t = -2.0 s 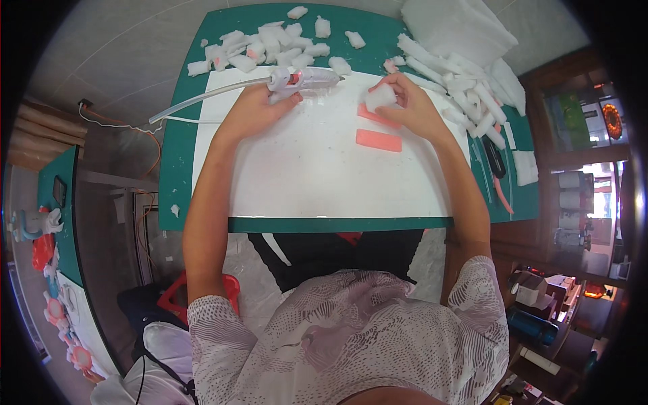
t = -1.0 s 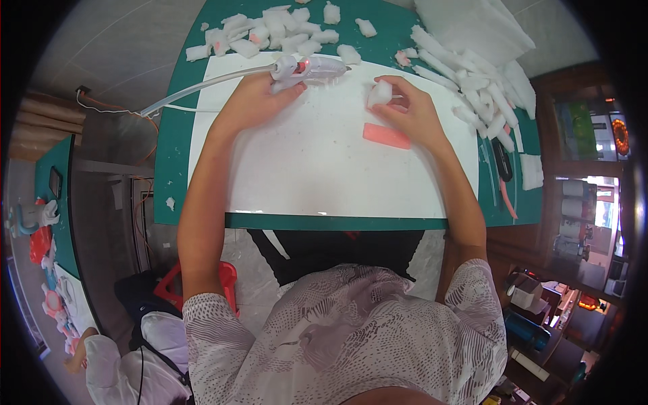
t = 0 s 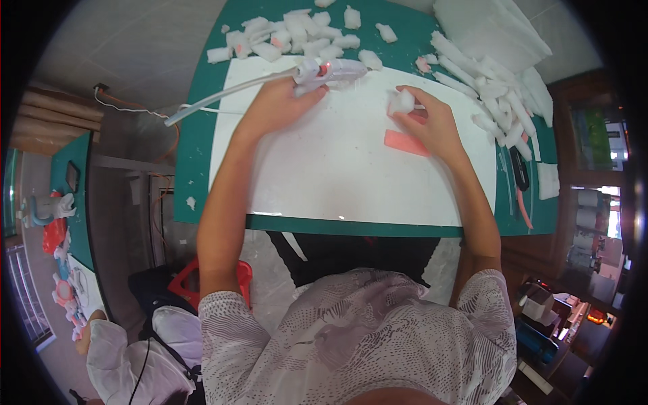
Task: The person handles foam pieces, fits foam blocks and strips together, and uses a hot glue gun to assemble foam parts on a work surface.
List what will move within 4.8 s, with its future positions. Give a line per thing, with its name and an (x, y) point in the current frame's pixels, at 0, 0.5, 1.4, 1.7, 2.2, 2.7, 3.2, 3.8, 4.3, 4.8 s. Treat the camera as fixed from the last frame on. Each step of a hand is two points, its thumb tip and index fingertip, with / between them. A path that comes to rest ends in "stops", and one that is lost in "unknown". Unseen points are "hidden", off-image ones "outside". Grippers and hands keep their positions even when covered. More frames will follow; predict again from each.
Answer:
white hot glue gun: (330, 73) (325, 74) (324, 74) (325, 76) (326, 82) (329, 81) (360, 101) (360, 102) (345, 91) (349, 102)
white foam block: (401, 102) (401, 106) (411, 93) (414, 93) (433, 104) (426, 103) (404, 120) (425, 114) (413, 113) (417, 113)
pink foam strip: (415, 117) (415, 117) (420, 122) (419, 123) (419, 101) (411, 100) (388, 119) stops
left hand: (324, 94)/(318, 80) (321, 94)/(314, 86) (317, 96)/(313, 83) (318, 94)/(317, 90) (317, 102)/(317, 94) (328, 100)/(322, 89) (348, 112)/(347, 96) (347, 113)/(347, 97) (344, 108)/(340, 97) (347, 121)/(345, 112)
right hand: (399, 115)/(400, 90) (406, 123)/(413, 77) (424, 113)/(411, 84) (421, 106)/(417, 90) (429, 117)/(440, 108) (420, 118)/(424, 100) (400, 138)/(403, 118) (422, 127)/(423, 105) (415, 132)/(411, 100) (416, 126)/(420, 106)

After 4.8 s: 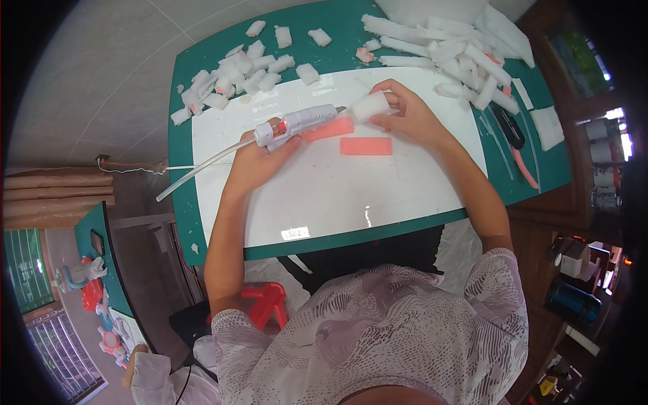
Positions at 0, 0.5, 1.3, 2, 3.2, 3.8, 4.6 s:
white hot glue gun: (295, 124) (296, 126) (296, 128) (299, 134) (288, 106) stops
white foam block: (370, 107) (366, 112) (366, 112) (368, 110) (362, 114) stops
left hand: (297, 142)/(295, 133) (298, 142)/(296, 135) (298, 144)/(293, 138) (300, 150)/(295, 143) (295, 130)/(293, 123) stops
right hand: (372, 121)/(371, 98) (368, 126)/(369, 102) (368, 126)/(369, 102) (370, 124)/(371, 99) (367, 131)/(351, 99) (364, 132)/(349, 99) (363, 132)/(350, 104)

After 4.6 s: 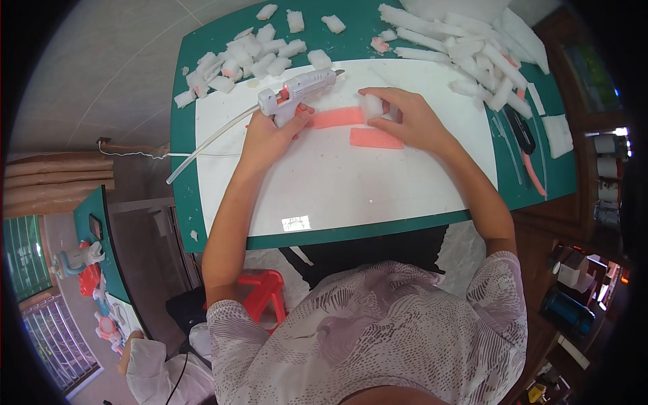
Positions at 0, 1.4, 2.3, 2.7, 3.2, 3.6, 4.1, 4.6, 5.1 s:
right hand: (374, 124)/(363, 93) (375, 126)/(371, 98) stops

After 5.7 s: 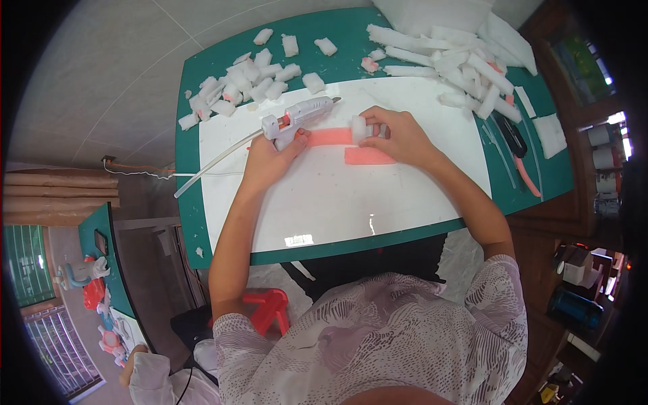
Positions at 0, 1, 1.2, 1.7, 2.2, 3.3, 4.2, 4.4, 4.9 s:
white foam block: (359, 128) (359, 128) (359, 128) (360, 127) (359, 127) (358, 127) (360, 127) (363, 123) (370, 112)
pink foam strip: (329, 137) (329, 137) (329, 136) (329, 136) (329, 136) (328, 136) (328, 136) (330, 132) (337, 126)
right hand: (365, 146)/(363, 122) (363, 146)/(363, 120) (363, 145)/(363, 121) (364, 146)/(363, 121) (363, 146)/(362, 120) (364, 145)/(362, 121) (364, 145)/(362, 120) (367, 141)/(366, 117) (377, 127)/(370, 102)

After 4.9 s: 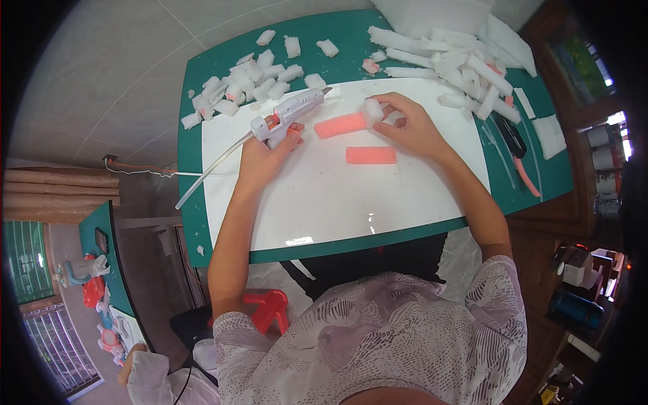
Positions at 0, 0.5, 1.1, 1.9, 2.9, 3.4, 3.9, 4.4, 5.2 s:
white hot glue gun: (287, 112) (285, 113) (284, 112) (292, 116) (307, 133) (304, 132) (308, 135) (289, 125) (288, 132)
pink foam strip: (339, 126) (357, 130) stops
white foam block: (453, 100) (453, 100) (452, 89) (404, 89) (384, 119) (382, 120) (389, 113) (403, 101) (388, 119)
left hand: (295, 134)/(294, 123) (295, 135)/(293, 125) (294, 134)/(291, 122) (300, 139)/(299, 122) (315, 153)/(315, 143) (312, 156)/(310, 143) (314, 157)/(312, 146) (288, 140)/(282, 128) (283, 158)/(290, 129)
right hand: (378, 127)/(371, 103) (422, 101)/(401, 71) (449, 99)/(443, 88) (414, 104)/(413, 89) (389, 133)/(390, 106) (389, 135)/(389, 108) (392, 129)/(394, 101) (404, 110)/(416, 81) (389, 128)/(397, 105)

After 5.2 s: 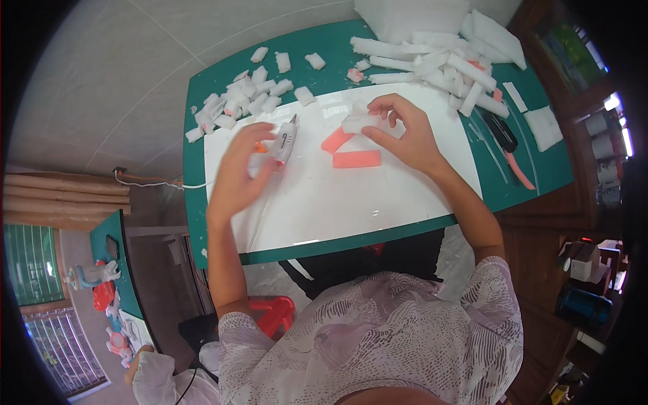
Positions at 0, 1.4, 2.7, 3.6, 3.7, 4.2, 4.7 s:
white foam block: (359, 108) hidden (362, 116) (370, 116) (372, 114) (371, 116) (369, 120)
white foam block: (361, 124) hidden (304, 136) (307, 144) stops
left hand: (271, 167)/(274, 141) (329, 161)/(325, 131) (307, 148)/(296, 123) (314, 157)/(305, 131) stops
right hand: (365, 132)/(371, 110) (327, 143)/(341, 131) (360, 134)/(341, 101) (367, 133)/(350, 99) (367, 132)/(350, 98) (368, 130)/(349, 99) (366, 134)/(348, 103)

